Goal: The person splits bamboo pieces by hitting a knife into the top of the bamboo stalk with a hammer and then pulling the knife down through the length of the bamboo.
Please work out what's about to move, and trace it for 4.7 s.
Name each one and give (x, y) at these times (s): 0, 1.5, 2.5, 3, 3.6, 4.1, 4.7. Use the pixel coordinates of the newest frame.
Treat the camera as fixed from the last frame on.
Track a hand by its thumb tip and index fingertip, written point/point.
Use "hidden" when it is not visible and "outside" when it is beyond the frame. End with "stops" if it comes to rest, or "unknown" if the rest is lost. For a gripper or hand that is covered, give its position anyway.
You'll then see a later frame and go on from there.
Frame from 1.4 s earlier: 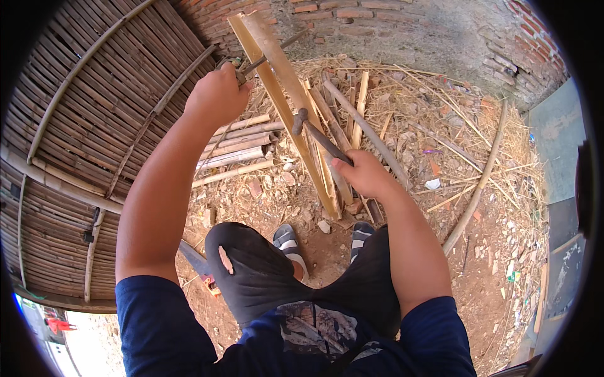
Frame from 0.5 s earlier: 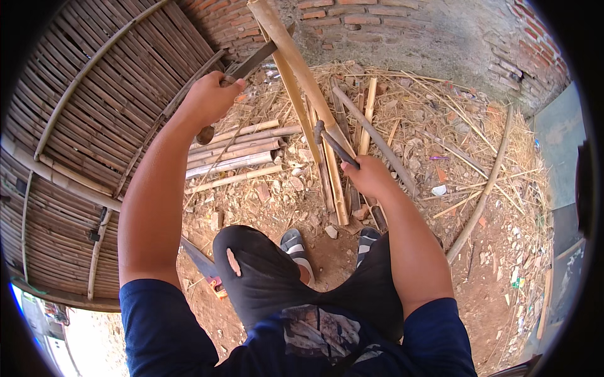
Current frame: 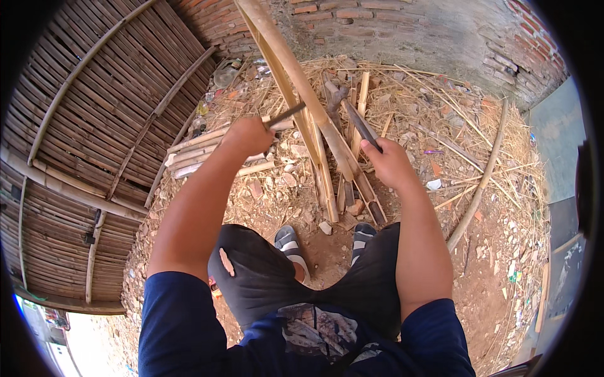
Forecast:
hammer with dark wooden handle: (353, 113) (396, 111) (364, 106) (364, 107) (372, 103) (363, 99) (360, 104)
long knife with wooden handle: (278, 119) (257, 102) (260, 192) (266, 203) stops
split bamboo piece with joined halves: (294, 83) (269, 138) (269, 138) (268, 126) (317, 103) (306, 115) (306, 115)
left hand: (271, 133)/(256, 136) (265, 107)/(262, 119) (271, 180)/(261, 190) (288, 152)/(287, 150) (331, 167)/(319, 159) (276, 169)/(276, 172) (268, 180)/(263, 180)
right hand: (362, 143)/(370, 159) (396, 128)/(396, 146) (370, 126)/(370, 144) (371, 127)/(371, 145) (379, 124)/(378, 142) (371, 121)/(371, 139) (371, 125)/(369, 143)

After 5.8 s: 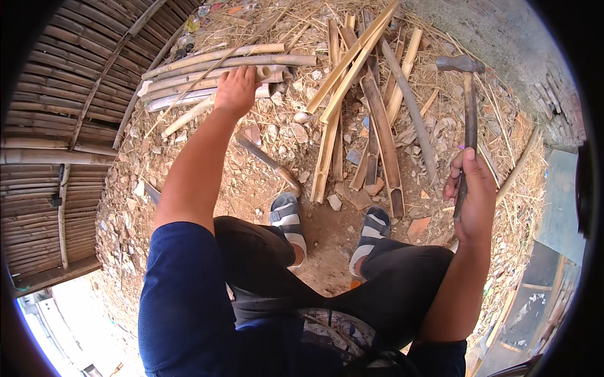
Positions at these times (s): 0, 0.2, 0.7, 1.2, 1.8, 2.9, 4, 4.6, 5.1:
hammer with dark wooden handle: (470, 106) (481, 116) (488, 122) (489, 122) (483, 120) (485, 124) (473, 120) (468, 119) (467, 120)
split bamboo piece with joined halves: (353, 60) (353, 60) (353, 60) (353, 60) (353, 60) (353, 60) (353, 60) (342, 83) (349, 142)
whole hollow bamboo stalk: (203, 107) (193, 29) (193, 113) (204, 114) (193, 116) (182, 125) (189, 137) (146, 143) (194, 179)
left hand: (256, 83)/(250, 67) (206, 37)/(185, 22) (73, 83)/(82, 64) (77, 118)/(78, 86) (108, 129)/(90, 109) (144, 120)/(134, 109) (167, 137)/(144, 118) (123, 179)/(83, 171) (200, 197)/(161, 178)
right hand: (470, 146)/(455, 163) (476, 150)/(460, 167) (478, 155)/(461, 169) (479, 155)/(462, 168) (476, 153)/(459, 170) (478, 156)/(462, 174) (468, 154)/(454, 171) (464, 153)/(450, 171) (463, 153)/(449, 171)

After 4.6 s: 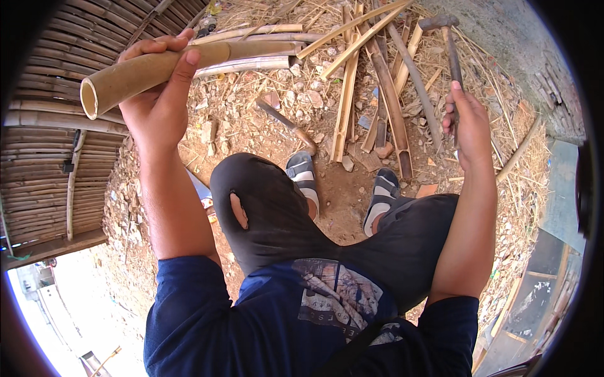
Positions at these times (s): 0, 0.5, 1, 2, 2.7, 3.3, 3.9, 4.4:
hammer with dark wooden handle: (452, 57) (451, 58) (452, 60) (450, 58) (436, 48) (415, 56) (445, 22) (425, 46)
long knife with wooden handle: (287, 123) (287, 123) (287, 123) (287, 123) (287, 123) (287, 123) (289, 118) (287, 78)
whole hollow bamboo stalk: (200, 57) (240, 81) (240, 89) (240, 108) (351, 54) (378, 54) (401, 62) (400, 52)
left hand: (193, 54)/(161, 42) (251, 77)/(225, 57) (256, 90)/(229, 68) (250, 115)/(217, 85) (375, 43)/outside (313, 102)/(296, 112) (314, 145)/(301, 150) (290, 91)/(298, 107)
right hand: (453, 81)/(446, 101) (452, 82)/(445, 102) (454, 82)/(446, 103) (453, 83)/(445, 104) (395, 74)/(404, 71) (378, 58)/(387, 51) (396, 65)/(407, 53) (381, 63)/(392, 50)

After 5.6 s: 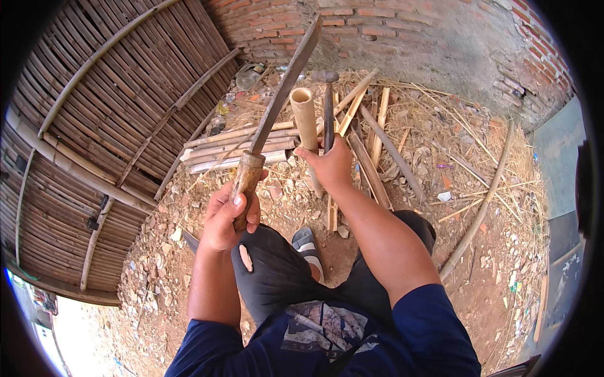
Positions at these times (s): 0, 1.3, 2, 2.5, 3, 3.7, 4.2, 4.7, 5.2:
hammer with dark wooden handle: (328, 108) (318, 110) (354, 107) (386, 55) (326, 89) (333, 28) outside (348, 13) (320, 64)
long knife with wooden handle: (271, 115) (267, 112) (257, 103) (247, 112) (237, 119) (236, 127) (232, 121) stops
whole hollow bamboo stalk: (308, 137) (298, 135) (293, 140) (290, 146) (292, 144) (285, 155) (280, 151) stops
left hand: (239, 193)/(262, 174) (229, 155)/(232, 142) (225, 149)/(222, 131) (238, 152)/(234, 135) (246, 150)/(244, 135) (228, 161)/(226, 144) (225, 157)/(222, 143) (225, 157)/(221, 144) (221, 155)/(216, 140)
right hand: (296, 151)/(320, 146) (289, 150)/(314, 145) (331, 135)/(342, 144) (396, 115)/(394, 127) (293, 151)/(307, 159) (365, 61)/(391, 88) (377, 39)/(401, 69) (358, 68)/(384, 87) (354, 75)/(381, 100)

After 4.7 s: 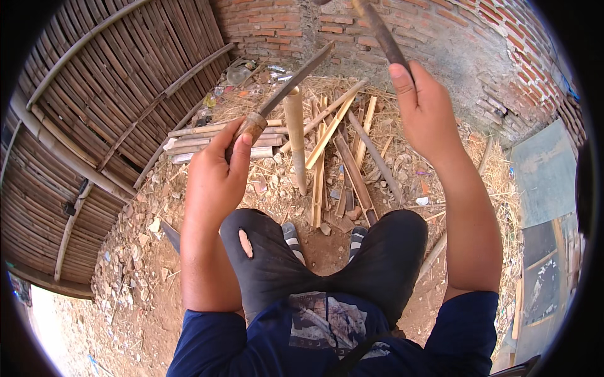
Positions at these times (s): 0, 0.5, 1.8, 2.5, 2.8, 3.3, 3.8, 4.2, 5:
hammer with dark wooden handle: (380, 30) (345, 66) (361, 30) (292, 74) (304, 87) (296, 106) (303, 92) (308, 95) (334, 56)
long knife with wooden handle: (276, 100) (272, 100) (261, 101) (258, 99) (262, 99) (265, 101) (266, 103) stops
left hand: (247, 136)/(239, 125) (243, 134)/(234, 121) (236, 135)/(228, 127) (234, 132)/(226, 127) (239, 133)/(231, 130) (245, 137)/(237, 156) stops
right hand: (383, 75)/(396, 94) (375, 81)/(389, 104) (360, 64)/(375, 85) (330, 102)/(353, 112) (332, 119)/(355, 128) (326, 130)/(349, 133) (339, 120)/(360, 125) (338, 122)/(362, 134) (356, 107)/(376, 119)

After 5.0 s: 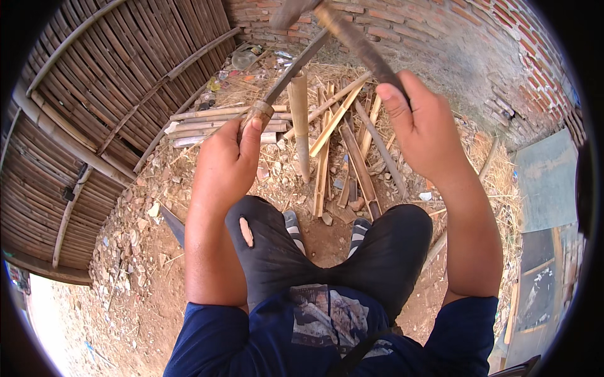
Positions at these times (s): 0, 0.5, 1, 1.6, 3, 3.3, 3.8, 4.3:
hammer with dark wooden handle: (351, 40) (323, 84) (390, 24) (355, 61) (352, 97) (382, 55) (380, 53) (372, 66)
long knife with wooden handle: (279, 87) (278, 86) (276, 89) (268, 93) (265, 94) (264, 83) (284, 76) (284, 78)
left hand: (255, 122)/(246, 142) (255, 121)/(247, 140) (249, 126)/(245, 147) (250, 124)/(231, 149) (245, 123)/(223, 149) (238, 119)/(218, 111) (250, 103)/(233, 98) (246, 105)/(236, 96)
right hand: (373, 94)/(391, 109) (359, 112)/(379, 119) (398, 54)/(410, 73) (383, 82)/(404, 99) (376, 112)/(395, 127) (408, 89)/(416, 112) (406, 82)/(420, 102) (392, 92)/(409, 109)

